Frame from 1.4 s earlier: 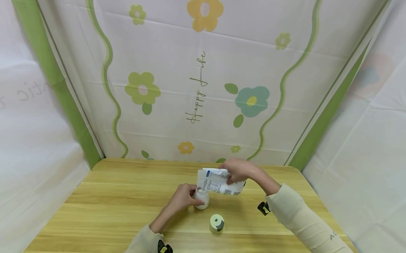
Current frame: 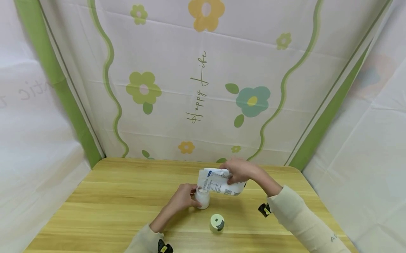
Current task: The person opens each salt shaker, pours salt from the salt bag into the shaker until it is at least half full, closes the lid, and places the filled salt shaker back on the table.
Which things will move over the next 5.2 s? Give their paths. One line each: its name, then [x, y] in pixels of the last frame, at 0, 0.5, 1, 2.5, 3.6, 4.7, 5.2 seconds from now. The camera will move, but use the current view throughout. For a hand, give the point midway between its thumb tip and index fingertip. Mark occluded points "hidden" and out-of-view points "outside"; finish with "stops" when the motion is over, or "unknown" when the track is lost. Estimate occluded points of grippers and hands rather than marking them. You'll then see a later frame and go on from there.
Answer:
white printed salt bag: [221, 181] [223, 185] [225, 187] [244, 179] [239, 192] [245, 195] [245, 197]
right hand: [225, 183] [228, 187] [229, 188] [243, 181] [239, 192] [247, 201] [250, 202]

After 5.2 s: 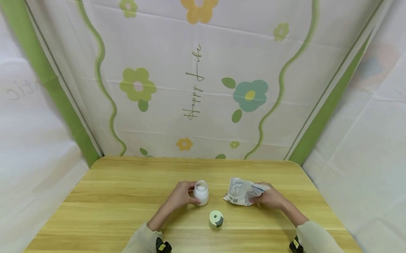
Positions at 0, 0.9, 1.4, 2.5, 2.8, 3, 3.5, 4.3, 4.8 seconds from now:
white printed salt bag: [244, 193] [245, 190] [244, 185] stops
pale green shaker lid: [216, 219] [216, 219] [216, 219] [216, 219] [216, 219] [216, 219] [216, 219] [216, 219] [217, 208]
right hand: [249, 197] [250, 193] [254, 192] [260, 188] [265, 190] [264, 194] [240, 210] [214, 222] [215, 210]

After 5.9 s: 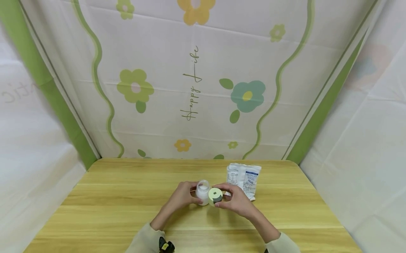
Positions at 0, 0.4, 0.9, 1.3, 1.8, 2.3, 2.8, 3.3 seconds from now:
pale green shaker lid: [215, 197] [214, 194] [213, 190] [211, 186] [209, 183] [206, 182] stops
right hand: [213, 199] [212, 197] [211, 191] [209, 188] [206, 183] [204, 182] stops

